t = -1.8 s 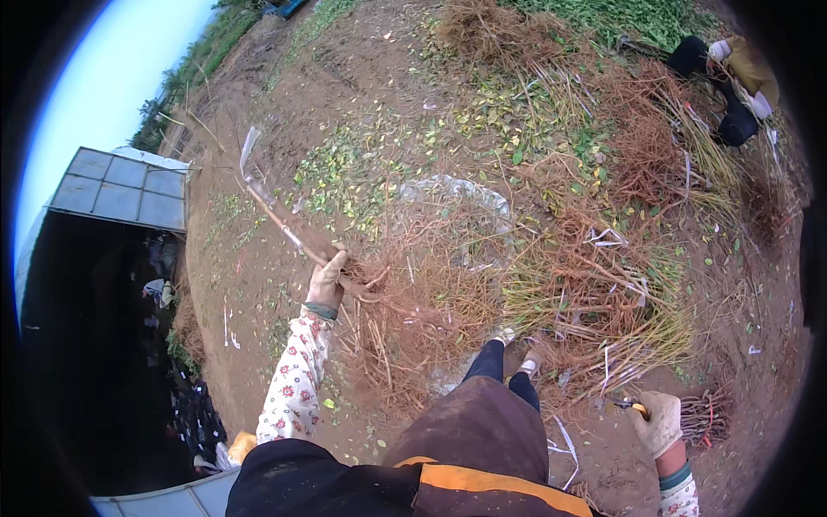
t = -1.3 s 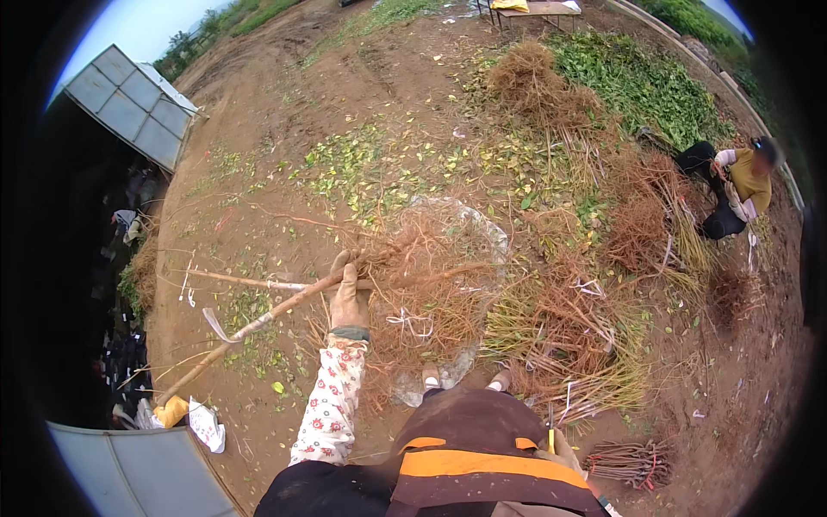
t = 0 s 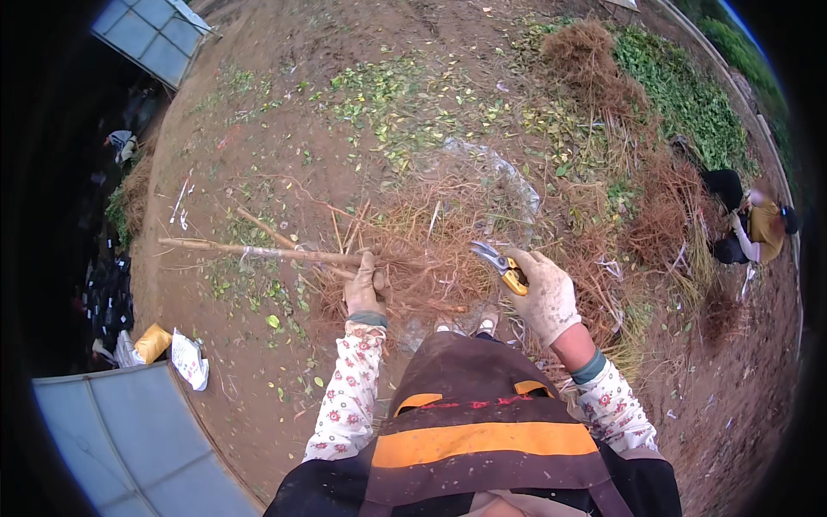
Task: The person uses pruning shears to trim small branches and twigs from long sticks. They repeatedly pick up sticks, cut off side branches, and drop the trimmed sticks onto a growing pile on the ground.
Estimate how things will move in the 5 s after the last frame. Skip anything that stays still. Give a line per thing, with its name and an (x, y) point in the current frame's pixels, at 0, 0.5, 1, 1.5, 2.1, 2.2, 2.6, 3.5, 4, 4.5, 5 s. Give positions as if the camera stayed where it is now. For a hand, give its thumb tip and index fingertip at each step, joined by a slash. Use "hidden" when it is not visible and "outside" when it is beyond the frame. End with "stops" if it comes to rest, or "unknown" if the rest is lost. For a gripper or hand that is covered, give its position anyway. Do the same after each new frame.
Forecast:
yellow-handled pruning shears: (504, 268) (490, 266) (509, 289) (533, 270) (468, 285) (454, 289) (478, 268) (472, 248) (498, 265) (501, 282) (470, 290)
pair of sticks with bushy roots: (323, 258) (341, 248) (337, 254) (324, 240) (330, 268) (334, 269) (323, 275) (338, 284) (318, 282) (325, 279) (350, 259)
left hand: (369, 254)/(373, 248) (398, 251)/(402, 252) (393, 254)/(396, 252) (375, 244)/(375, 234) (372, 240)/(367, 231) (372, 243)/(368, 232) (358, 263)/(357, 256) (369, 276)/(367, 270) (352, 273)/(358, 286) (366, 286)/(370, 292) (390, 274)/(389, 286)
right hand: (503, 286)/(509, 262) (498, 282)/(498, 251) (504, 295)/(514, 291) (528, 280)/(538, 277) (466, 295)/(478, 277) (457, 296)/(468, 278) (470, 279)/(480, 289) (459, 252)/(467, 239) (493, 275)/(500, 265) (488, 286)/(494, 289) (467, 297)/(473, 296)

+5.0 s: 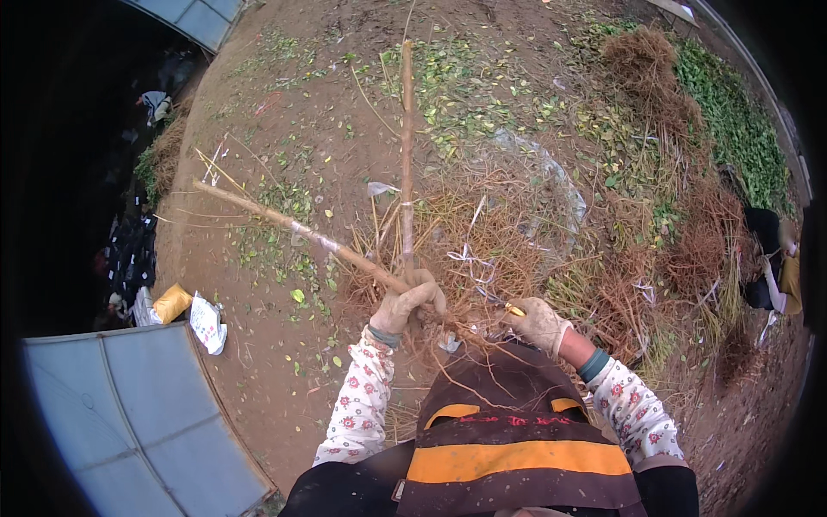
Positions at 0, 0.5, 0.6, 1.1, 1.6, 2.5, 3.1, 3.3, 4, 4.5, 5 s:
yellow-handled pruning shears: (508, 306) (507, 261) (508, 259) (520, 272) (504, 288) (506, 310) (519, 282) (516, 276) (501, 283) (511, 282) (542, 244)
pair of sticks with bushy roots: (385, 261) (416, 260) (428, 255) (457, 266) (447, 262) (441, 274) (451, 260) (457, 258) (452, 278) (456, 279) (460, 285)
left hand: (428, 284)/(424, 295) (416, 318)/(407, 315) (419, 323)/(411, 314) (418, 333)/(414, 318) (416, 310)/(403, 308) (411, 322)/(400, 316) (418, 328)/(408, 321) (415, 328)/(405, 322) (425, 355)/(414, 354) (429, 366)/(418, 364) (429, 374)/(416, 371)
right hand: (504, 314)/(509, 312) (518, 256)/(483, 277) (515, 251)/(480, 272) (511, 260)/(497, 278) (504, 274)/(477, 290) (515, 302)/(487, 322) (516, 275)/(496, 292) (511, 266)/(490, 283) (513, 273)/(476, 296) (499, 275)/(489, 293) (536, 235)/(517, 261)

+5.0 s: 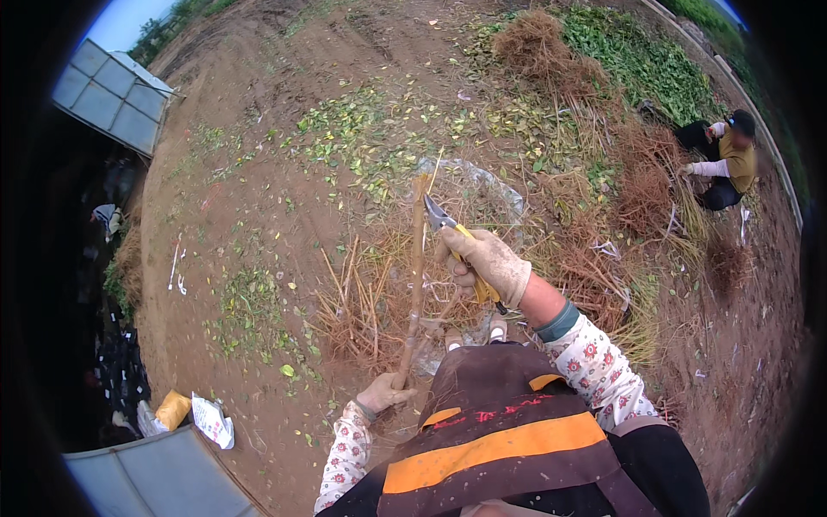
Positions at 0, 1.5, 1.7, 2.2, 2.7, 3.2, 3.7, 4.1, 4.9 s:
yellow-handled pruning shears: (456, 235) (472, 299) (473, 301) (464, 307) (475, 297) (491, 279) (483, 282) (466, 283) (456, 301)
pair of sticks with bushy roots: (416, 304) (406, 321) (400, 322) (406, 315) (398, 320) (401, 324) (397, 331) (390, 335) (251, 310)
left hand: (417, 392)/(405, 393) (416, 393)/(405, 395) (415, 395)/(405, 397) (412, 383)/(405, 386) (411, 390)/(403, 393) (414, 396)/(405, 399) (410, 407)/(401, 411) (404, 411)/(397, 414) (290, 312)/(297, 325)
right hand: (447, 229)/(442, 257) (478, 295)/(453, 314) (479, 293)/(453, 313) (460, 298)/(447, 321) (473, 291)/(458, 313) (495, 270)/(476, 297) (495, 266)/(468, 299) (479, 268)/(456, 306) (441, 312)/(443, 318)

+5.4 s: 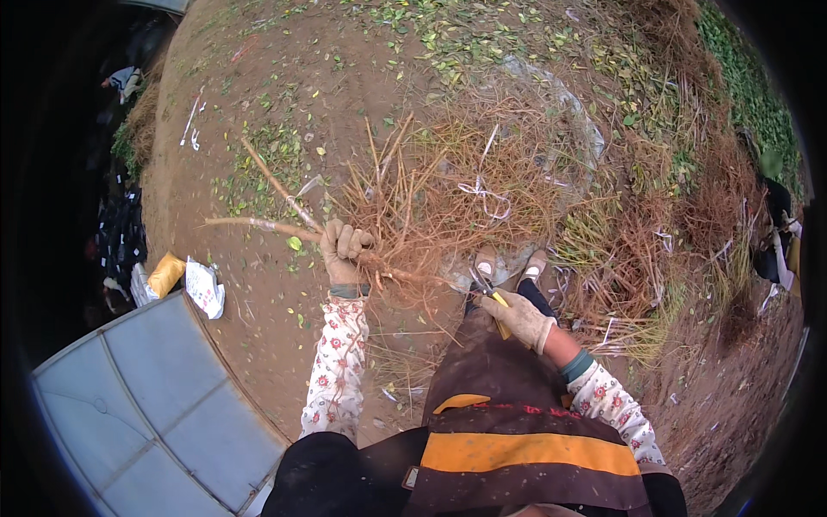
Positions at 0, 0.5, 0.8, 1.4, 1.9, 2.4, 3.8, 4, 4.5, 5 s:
yellow-handled pruning shears: (492, 293) (479, 296) (530, 309) (572, 353) (575, 364) (570, 355) (659, 310) (645, 310) (639, 294) (635, 235)
pair of sticks with bushy roots: (308, 229) (341, 222) (326, 216) hidden hidden hidden hidden hidden hidden hidden
pair of sticks with green shoots: hidden hidden hidden (669, 280) (658, 284) (664, 312) (603, 125) (586, 186) (425, 251) (412, 240)
left hand: (331, 222)/(336, 247) (395, 231)/(397, 243) (373, 242)/(367, 245) (579, 243)/(591, 226) (638, 266)/(646, 255) (629, 288)/(632, 282) (567, 134)/(555, 109) (567, 176)/(556, 142) (464, 213)/(453, 186) (494, 228)/(490, 197)
right hand: (477, 305)/(485, 310) (483, 310)/(487, 283) (522, 318)/(525, 316) (567, 352)/(567, 350) (574, 351)/(576, 349) (572, 348)/(571, 344) (651, 311)/(645, 308) (631, 323)/(628, 300) (628, 298)/(634, 284) (627, 244)/(632, 243)

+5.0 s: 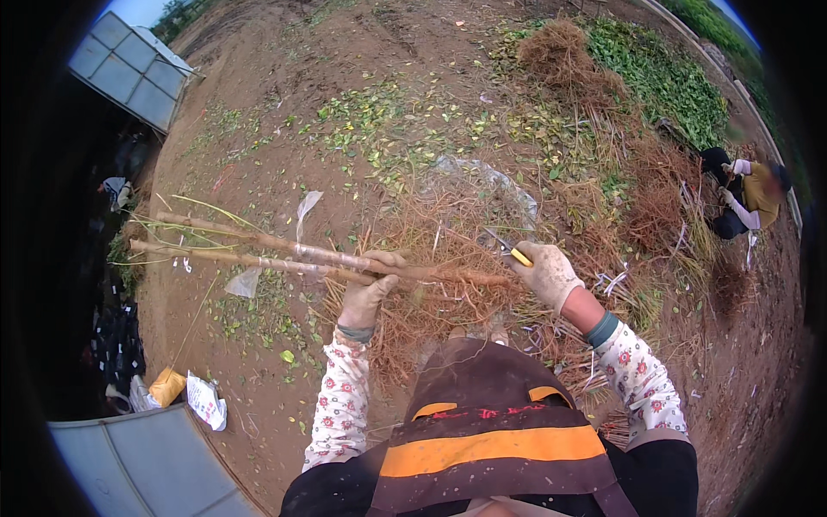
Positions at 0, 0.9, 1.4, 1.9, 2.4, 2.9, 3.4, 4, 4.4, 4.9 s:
yellow-handled pruning shears: (514, 252) (496, 302) (485, 293) (480, 288) (567, 249) (538, 258) (519, 281) (487, 321) (493, 336) (492, 304)
pair of sticks with green shoots: (323, 262) (419, 270) (398, 281) (417, 270) (422, 269) (414, 279) (430, 293) (460, 329) (446, 291) (422, 297)
left hand: (398, 277)/(392, 259) (399, 320)/(388, 310) (380, 322)/(368, 316) (391, 329)/(381, 325) (402, 328)/(392, 322) (387, 323)/(374, 325) (414, 350)/(414, 349) (420, 361)/(408, 360) (417, 358)/(406, 358) (413, 360)/(409, 364)
right hand: (508, 261)/(518, 260) (506, 309)/(480, 315) (492, 292)/(460, 305) (475, 292)/(459, 306) (564, 252)/(548, 258) (536, 254)/(509, 269) (521, 281)/(494, 298) (496, 310)/(477, 331) (491, 329)/(476, 350) (488, 302)/(475, 324)

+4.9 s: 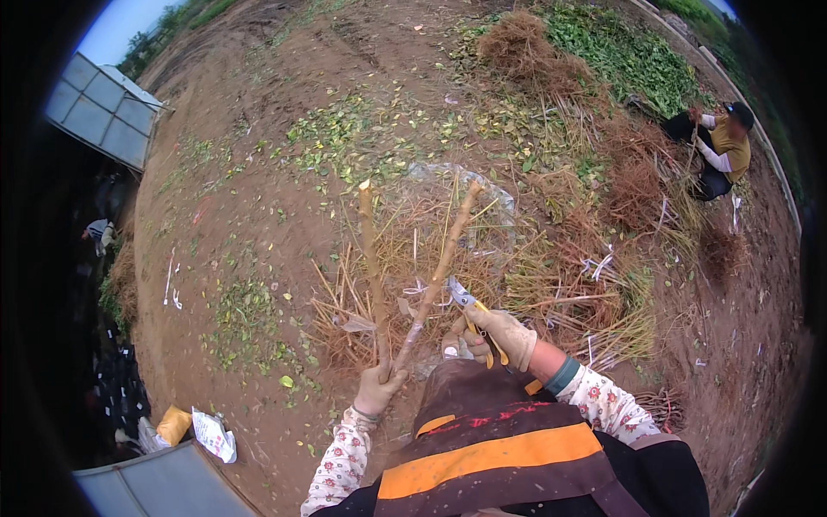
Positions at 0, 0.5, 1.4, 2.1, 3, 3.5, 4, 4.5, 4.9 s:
yellow-handled pruning shears: (472, 308) (488, 271) (497, 269) (485, 268) (437, 278) (458, 277) (458, 279) (460, 266) (442, 275)
pair of sticks with green shoots: (401, 310) (407, 310) (431, 336) (391, 323) (417, 308) (416, 301) (403, 302) (416, 306) (413, 312)
left hand: (403, 372)/(400, 376) (401, 376)/(398, 375) (398, 376)/(388, 379) (401, 382)/(402, 385) (415, 375)/(413, 373) (401, 362)/(391, 365) (387, 359)/(378, 364) (397, 366)/(389, 368) (396, 371)/(391, 367)
right hand: (468, 307)/(457, 329) (493, 264)/(469, 282) (497, 267)/(482, 289) (491, 262)/(474, 282) (441, 273)/(420, 305) (446, 277)/(436, 300) (448, 273)/(436, 293) (474, 255)/(441, 292) (452, 274)/(421, 297)

